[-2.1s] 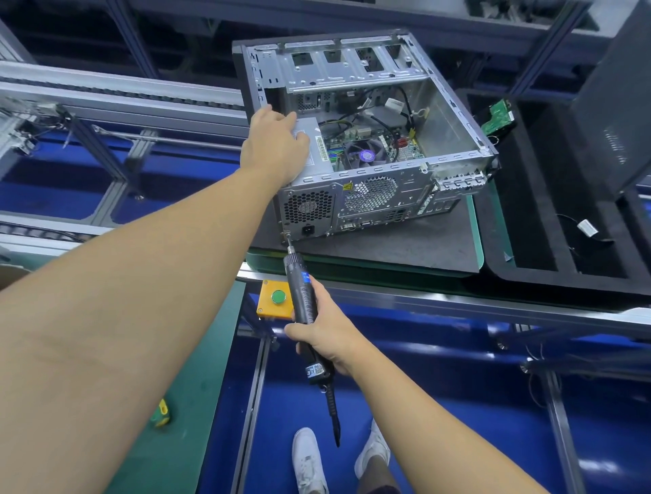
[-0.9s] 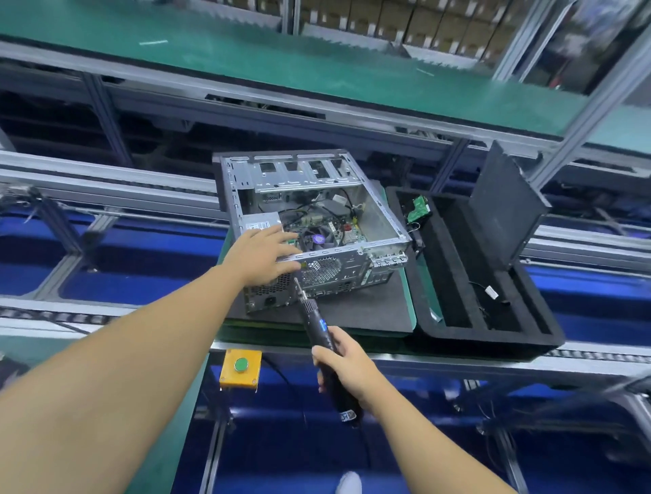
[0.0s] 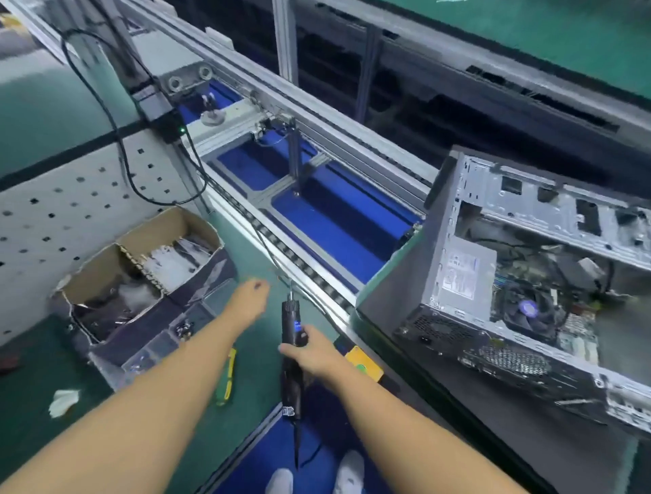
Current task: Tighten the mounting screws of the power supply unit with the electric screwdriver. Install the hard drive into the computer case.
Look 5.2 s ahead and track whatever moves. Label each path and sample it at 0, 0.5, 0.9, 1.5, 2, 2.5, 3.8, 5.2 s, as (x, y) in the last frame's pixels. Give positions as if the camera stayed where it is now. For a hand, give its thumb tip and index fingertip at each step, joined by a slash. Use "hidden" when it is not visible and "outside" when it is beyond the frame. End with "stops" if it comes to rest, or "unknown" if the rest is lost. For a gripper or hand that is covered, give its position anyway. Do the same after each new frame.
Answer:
black corded electric screwdriver: (292, 356) (267, 352) (267, 360) hidden hidden hidden hidden hidden
open desktop computer case: (534, 290) (534, 290) (534, 290) (541, 290) (504, 287) (531, 286) (528, 268) (528, 268)
left hand: (267, 285)/(271, 288) (255, 346)/(259, 341) (272, 305)/(280, 306) (481, 263)/(457, 235) (454, 230)/(457, 207) (485, 212)/(499, 187) outside outside
right hand: (278, 346)/(287, 340) (259, 345)/(281, 336) (289, 310)/(296, 303) (548, 289)/(547, 280) outside outside outside outside

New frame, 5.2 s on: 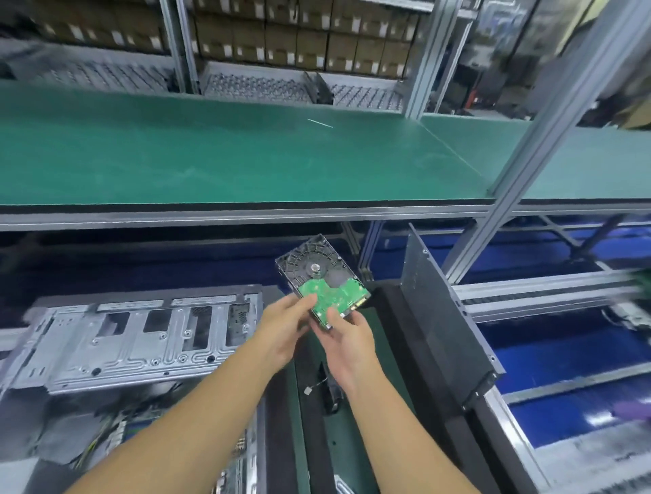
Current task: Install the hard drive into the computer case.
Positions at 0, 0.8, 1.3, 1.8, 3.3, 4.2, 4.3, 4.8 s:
hard drive with green circuit board: (322, 280) (190, 403) (194, 436) (210, 430) (221, 406) (225, 380) (224, 378) (217, 349)
left hand: (316, 299)/(320, 297) (152, 427)/(182, 411) (151, 473)/(185, 441) (186, 442)/(202, 427) (187, 420)/(198, 381) (190, 417)/(187, 387) (189, 411)/(186, 384) (188, 405)/(184, 393)
right hand: (324, 313)/(325, 304) (156, 457)/(170, 438) outside/(186, 461) (192, 474)/(218, 444) (208, 444)/(227, 420) (220, 412)/(243, 401) (223, 404)/(245, 395) (227, 385)/(240, 381)

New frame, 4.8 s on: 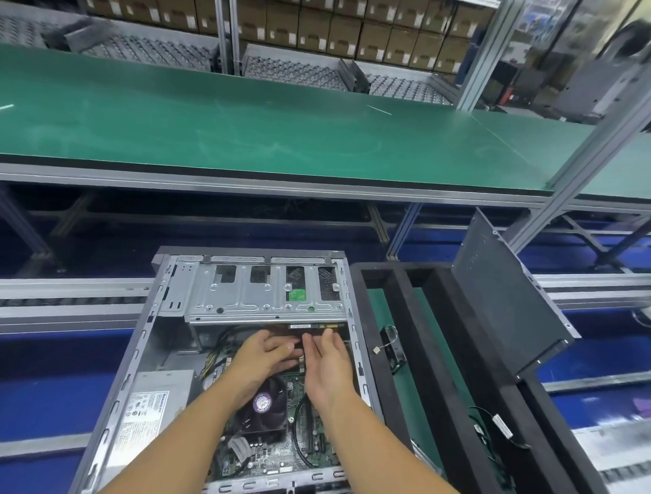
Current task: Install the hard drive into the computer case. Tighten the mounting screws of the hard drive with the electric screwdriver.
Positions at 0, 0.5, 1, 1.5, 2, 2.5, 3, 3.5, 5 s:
black corded electric screwdriver: hidden hidden hidden hidden outside outside outside outside (523, 421)
left hand: (291, 345)/(281, 338) (286, 340)/(283, 332) (272, 353)/(289, 346) (120, 400)/(140, 360) outside outside outside (56, 455)/outside outside
right hand: (325, 332)/(327, 333) (305, 344)/(315, 334) (303, 357)/(292, 350) (146, 408)/(122, 388) outside outside outside outside/(13, 490) (488, 416)/(495, 398)

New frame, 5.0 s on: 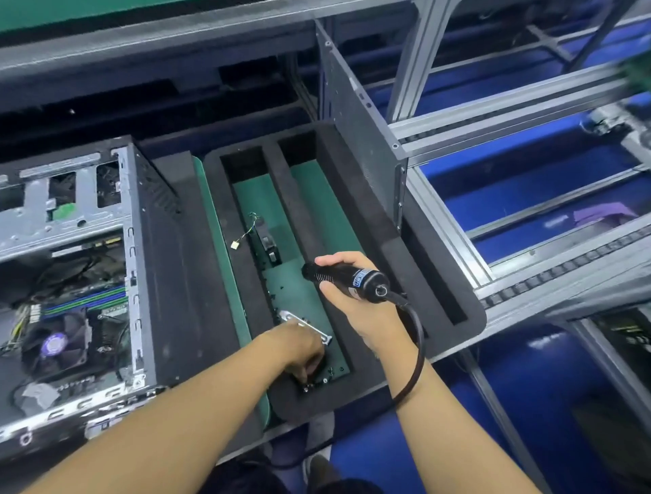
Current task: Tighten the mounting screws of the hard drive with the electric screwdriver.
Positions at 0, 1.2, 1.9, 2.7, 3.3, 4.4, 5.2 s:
black corded electric screwdriver: (346, 278) (345, 283) (349, 289) (350, 294) (326, 209) outside outside
small metal screw: hidden hidden hidden hidden (267, 230) (57, 225) outside
left hand: (301, 375)/(305, 369) (309, 351)/(313, 346) (320, 354)/(324, 350) (316, 366)/(318, 351) (265, 232)/(270, 229) (49, 238)/(78, 224) (14, 241)/(6, 219)
right hand: (324, 282)/(326, 262) (324, 288)/(326, 267) (329, 294)/(330, 272) (329, 300)/(330, 277) (298, 211)/(307, 184) (2, 201)/outside outside

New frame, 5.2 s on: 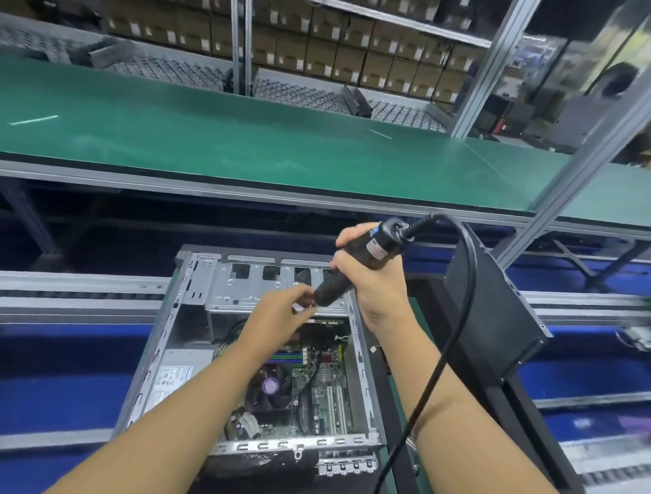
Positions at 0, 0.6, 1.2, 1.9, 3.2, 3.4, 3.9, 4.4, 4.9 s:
black corded electric screwdriver: (358, 261) (321, 241) (332, 239) (332, 238) (329, 240) (334, 240) (316, 238) (310, 238) (310, 239)
small metal screw: (310, 304) hidden hidden hidden (296, 289) (297, 289) (295, 293) stops
left hand: (314, 311)/(319, 298) (301, 300)/(300, 287) (291, 308)/(289, 330) (306, 310)/(291, 320) (306, 310)/(294, 322) (306, 310)/(293, 321) (307, 310)/(291, 322) (307, 310)/(289, 322) (306, 308)/(283, 318)
right hand: (334, 260)/(342, 243) (303, 231)/(309, 234) (313, 234)/(318, 232) (312, 234)/(319, 226) (312, 237)/(315, 228) (317, 235)/(324, 225) (297, 237)/(300, 237) (290, 233)/(294, 234) (292, 235)/(294, 234)

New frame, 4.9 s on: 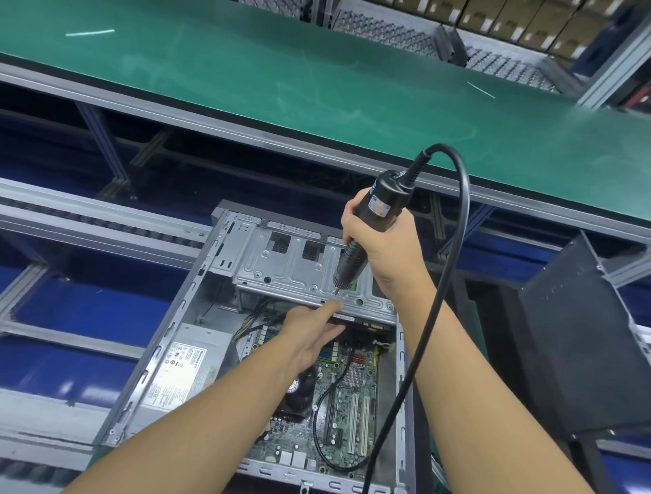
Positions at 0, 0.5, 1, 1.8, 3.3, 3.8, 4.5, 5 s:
black corded electric screwdriver: (368, 227) (472, 246) (644, 438) outside outside (602, 358) (571, 357) (575, 358)
small metal screw: hidden hidden hidden hidden (470, 361) (408, 332) (406, 338) (406, 339)
left hand: (346, 303)/(318, 305) (344, 293)/(323, 303) (441, 362)/(432, 380) (439, 485)/(441, 479) (466, 350)/(468, 366) (409, 327)/(403, 347) (406, 333)/(406, 343) (406, 338)/(406, 349)
right hand: (345, 218)/(349, 217) (433, 232)/(454, 219) (579, 398)/(631, 397) (615, 473)/(645, 471) (635, 378)/outside (553, 331)/(582, 320) (535, 333)/(559, 321) (541, 334)/(570, 323)

